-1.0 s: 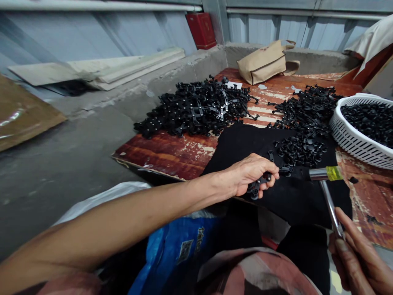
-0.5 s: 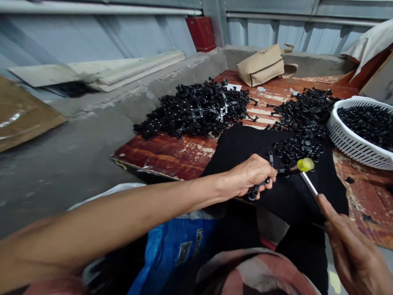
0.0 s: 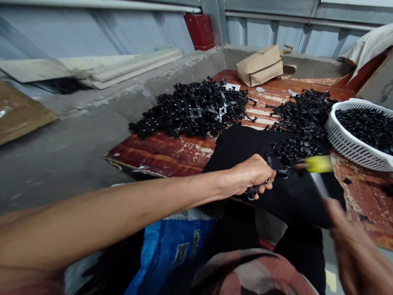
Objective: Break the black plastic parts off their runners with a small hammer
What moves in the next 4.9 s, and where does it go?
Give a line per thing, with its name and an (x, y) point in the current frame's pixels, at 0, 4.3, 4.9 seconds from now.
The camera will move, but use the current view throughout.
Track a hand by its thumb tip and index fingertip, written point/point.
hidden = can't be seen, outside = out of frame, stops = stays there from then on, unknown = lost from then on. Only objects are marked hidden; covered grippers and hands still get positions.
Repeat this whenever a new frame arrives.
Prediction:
small hammer with yellow tip: hidden (308, 185) (299, 164)
black plastic runner with parts: hidden (253, 158) (246, 166)
left hand: (274, 177)/(272, 183) (245, 155)/(250, 158) (238, 160)/(245, 165)

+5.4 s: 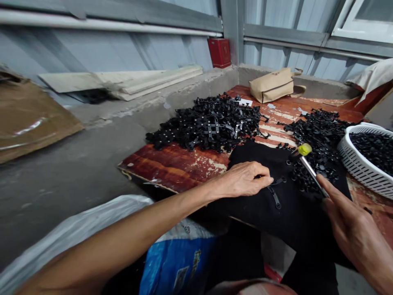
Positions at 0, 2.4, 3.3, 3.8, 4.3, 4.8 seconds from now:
small hammer with yellow tip: (317, 180) (328, 209) hidden hidden (312, 196) (313, 193)
black plastic runner with parts: (271, 187) (278, 182) (279, 181) (278, 182) stops
left hand: (271, 179)/(263, 190) (275, 178)/(275, 186) stops
right hand: (324, 205)/(318, 179) (335, 242)/(332, 208) unknown

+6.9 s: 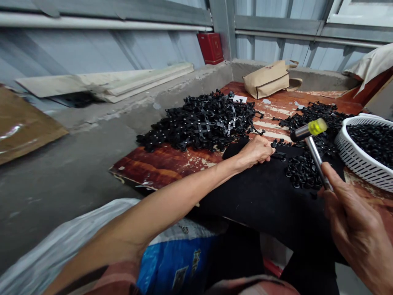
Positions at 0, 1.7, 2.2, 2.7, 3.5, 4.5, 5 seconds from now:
small hammer with yellow tip: (321, 168) (332, 222) hidden hidden (385, 238) (346, 227) (333, 224)
black plastic runner with parts: (276, 152) (279, 199) (292, 189) (293, 183) (322, 224) (277, 196) (277, 202)
left hand: (276, 150)/(270, 159) (278, 191)/(274, 199) (290, 183)/(285, 190) (293, 183)/(289, 188) (307, 211)/(295, 199) (291, 193)/(289, 200) (290, 195)/(288, 199)
right hand: (330, 199)/(324, 165) (348, 259)/(340, 223) unknown

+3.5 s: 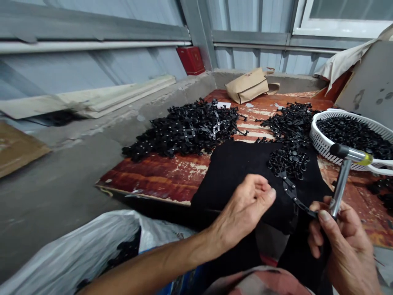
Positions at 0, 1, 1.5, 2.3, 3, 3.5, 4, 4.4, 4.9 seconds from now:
small hammer with yellow tip: (337, 199) (315, 199) (307, 199) (322, 202) (322, 203) (321, 202) (320, 202) (311, 197) (316, 182)
black plastic runner with parts: (295, 199) (259, 183) (259, 188) (257, 183) (255, 184) (261, 184) stops
left hand: (277, 187)/(271, 182) (270, 179)/(269, 185) (269, 180)/(268, 184) (271, 176)/(274, 171) (268, 177)/(268, 169) (269, 174)/(267, 167) (269, 174)/(267, 167) (266, 176)/(267, 168) (266, 177)/(267, 168)

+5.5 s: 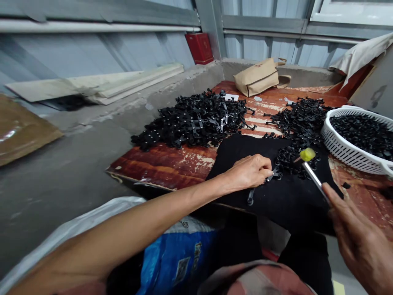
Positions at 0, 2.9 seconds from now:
black plastic runner with parts: (263, 179) (284, 185)
left hand: (270, 172)/(268, 178) (280, 180)/(270, 162)

